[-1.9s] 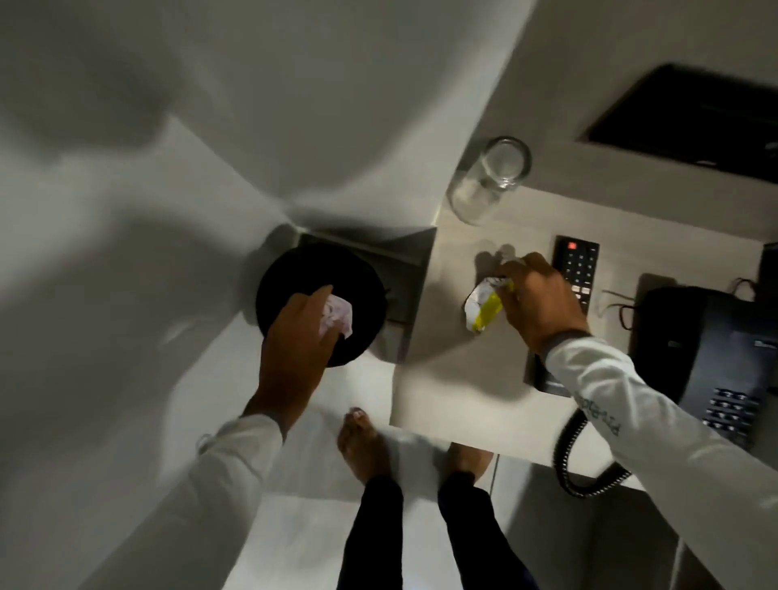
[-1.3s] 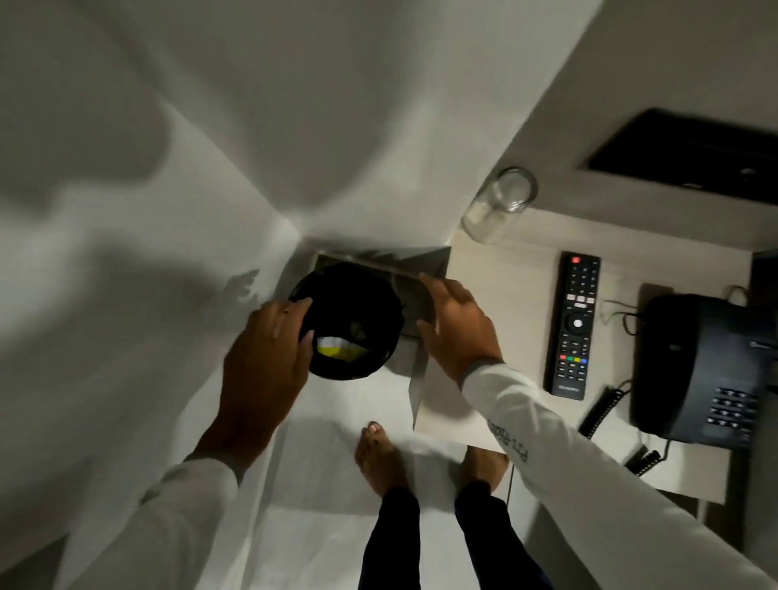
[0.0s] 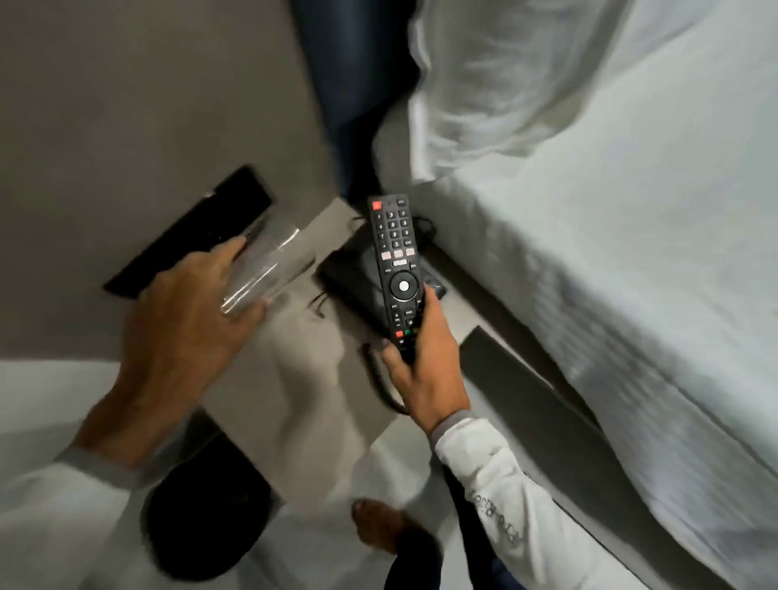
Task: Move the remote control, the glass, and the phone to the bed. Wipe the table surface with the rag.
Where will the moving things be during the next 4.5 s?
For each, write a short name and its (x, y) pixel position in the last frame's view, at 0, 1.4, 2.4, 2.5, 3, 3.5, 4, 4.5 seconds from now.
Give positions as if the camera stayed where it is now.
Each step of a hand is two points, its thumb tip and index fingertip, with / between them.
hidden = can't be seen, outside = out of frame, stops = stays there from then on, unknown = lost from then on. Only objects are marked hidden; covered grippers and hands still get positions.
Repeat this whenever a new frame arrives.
black remote control: (402, 281) outside outside outside outside outside hidden hidden
clear drinking glass: (258, 270) outside (765, 266) (765, 266) (765, 266) (765, 266) hidden hidden
black corded telephone: (365, 280) (365, 280) (414, 312) (442, 294) (677, 164) (669, 137) hidden hidden
left hand: (272, 304)/(248, 241) (610, 243)/(572, 228) (415, 327)/(386, 300) (442, 313)/(411, 275) (668, 151)/(657, 128) (620, 126)/(601, 102) outside unknown
right hand: (386, 346)/(412, 280) outside (461, 299)/(458, 312) (502, 290)/(493, 300) (710, 211)/(697, 189) (652, 183)/(691, 175) (182, 526)/(173, 413) outside

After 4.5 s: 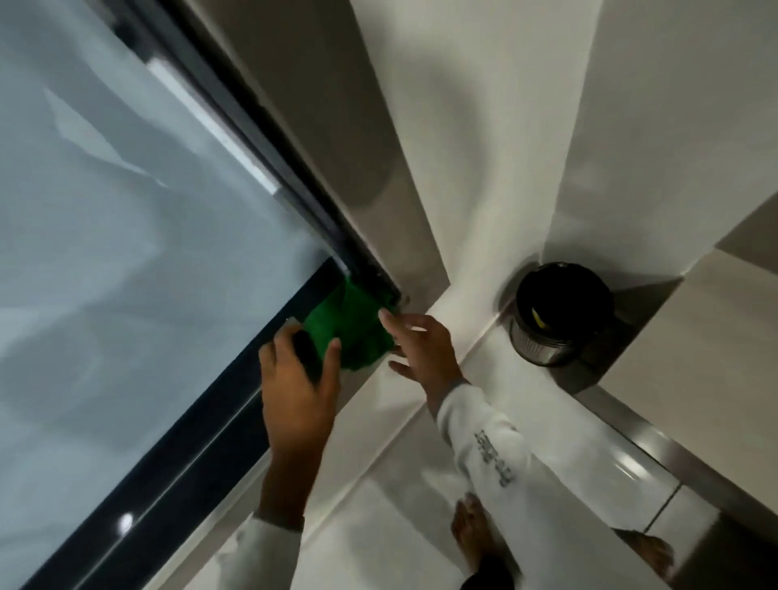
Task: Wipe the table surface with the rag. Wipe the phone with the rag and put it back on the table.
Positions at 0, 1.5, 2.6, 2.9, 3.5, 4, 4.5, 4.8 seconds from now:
green rag: (349, 324) outside (762, 306) (696, 397) (700, 334) (768, 342) stops
left hand: (337, 340)/(304, 327) outside (684, 318)/(719, 293) (655, 398)/(654, 392) (640, 380)/(660, 360) outside outside outside
right hand: (374, 316)/(387, 322) outside (758, 337)/(774, 322) (696, 426)/(718, 414) (700, 349)/(709, 305) outside outside outside

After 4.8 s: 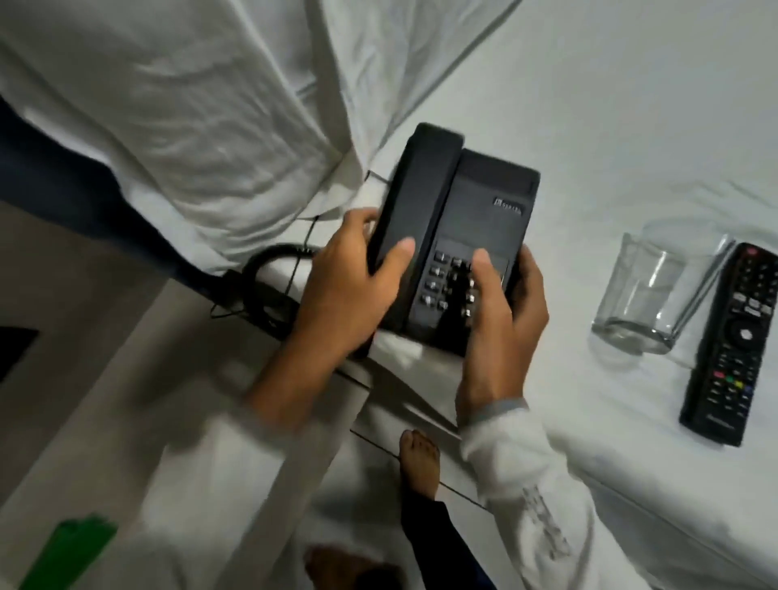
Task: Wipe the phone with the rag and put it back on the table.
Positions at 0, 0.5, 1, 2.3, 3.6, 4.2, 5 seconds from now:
black corded telephone: (452, 241) (230, 428) (239, 374) (246, 368) stops
green rag: (68, 555) (68, 555) (68, 555) (99, 581) (246, 406) (230, 338) (311, 374)
left hand: (412, 242)/(384, 221) (214, 482)/(197, 458) (180, 458)/(171, 447) outside/(69, 564) (203, 431)/(155, 409) (179, 404)/(130, 378) (207, 392)/(165, 362)
right hand: (478, 255)/(502, 237) (228, 412)/(234, 377) (215, 372)/(228, 347) (69, 559)/(102, 531) (244, 436)/(216, 399) (217, 350)/(209, 309) (313, 411)/(290, 371)

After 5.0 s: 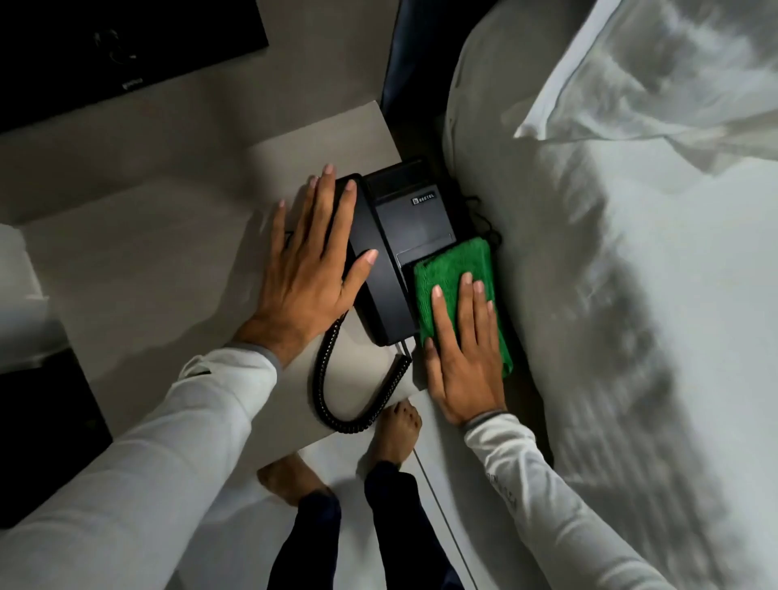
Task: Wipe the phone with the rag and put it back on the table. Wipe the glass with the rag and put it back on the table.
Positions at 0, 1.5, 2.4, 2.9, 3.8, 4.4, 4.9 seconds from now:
clear drinking glass: hidden hidden outside (599, 391) (234, 357) (273, 367) (248, 368)
green rag: (462, 304) (122, 371) (122, 371) (122, 371) (132, 369) (107, 365) (125, 356)
left hand: (370, 247)/(345, 185) (71, 329)/(20, 266) outside (453, 305)/(444, 208) (144, 406)/(134, 371) (172, 376)/(152, 335) (164, 357)/(134, 317)
right hand: (433, 339)/(444, 286) (249, 403)/(282, 320) outside (578, 406)/(639, 343) (239, 374)/(270, 292) (286, 381)/(302, 307) (251, 381)/(271, 312)

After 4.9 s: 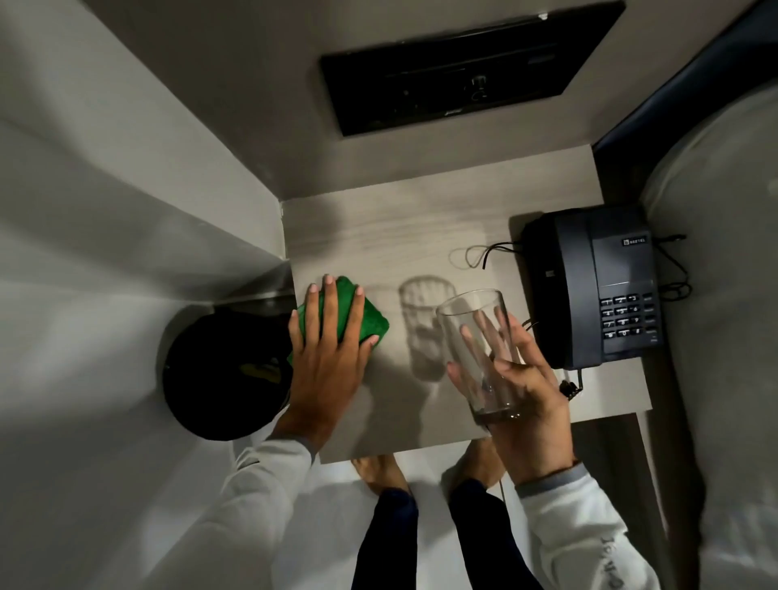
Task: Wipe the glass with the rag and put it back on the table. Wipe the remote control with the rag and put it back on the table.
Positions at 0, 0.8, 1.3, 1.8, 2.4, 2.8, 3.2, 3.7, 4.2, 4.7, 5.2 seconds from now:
clear drinking glass: (481, 356) (443, 343) (427, 383) (441, 360) (401, 261) (290, 225) (283, 210) (298, 212) stops
green rag: (339, 320) (456, 347) (426, 318) (408, 360) (354, 385) (331, 369) (332, 369) (333, 370) (569, 295) outside outside
left hand: (367, 329)/(349, 290) (456, 373)/(464, 331) (420, 342)/(428, 293) (403, 389)/(414, 336) (359, 416)/(366, 375) (366, 382)/(356, 342) (369, 384)/(357, 344) (358, 392)/(355, 349) (531, 329)/(589, 266) outside outside
right hand: (490, 368)/(487, 313) (457, 353)/(440, 332) (435, 358)/(413, 339) (453, 360)/(434, 328) (413, 263)/(419, 235) (279, 246)/(292, 196) (272, 234)/(270, 180) (289, 292)/(309, 209) (725, 251)/outside outside outside

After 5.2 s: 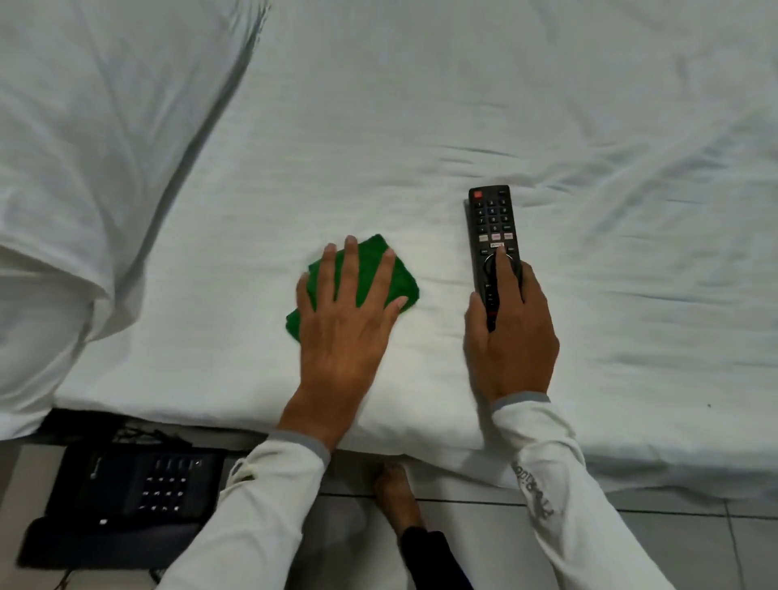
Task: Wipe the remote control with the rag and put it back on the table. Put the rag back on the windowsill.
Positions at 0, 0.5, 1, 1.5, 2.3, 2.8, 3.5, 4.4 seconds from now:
black remote control: (500, 270) (214, 380) outside outside outside outside outside hidden
green rag: (353, 287) (173, 424) outside outside outside outside outside hidden
left hand: (393, 298)/(377, 255) (185, 440)/(173, 391) outside outside outside outside outside unknown
right hand: (480, 295)/(506, 251) (238, 383)/(239, 336) outside outside outside outside outside unknown

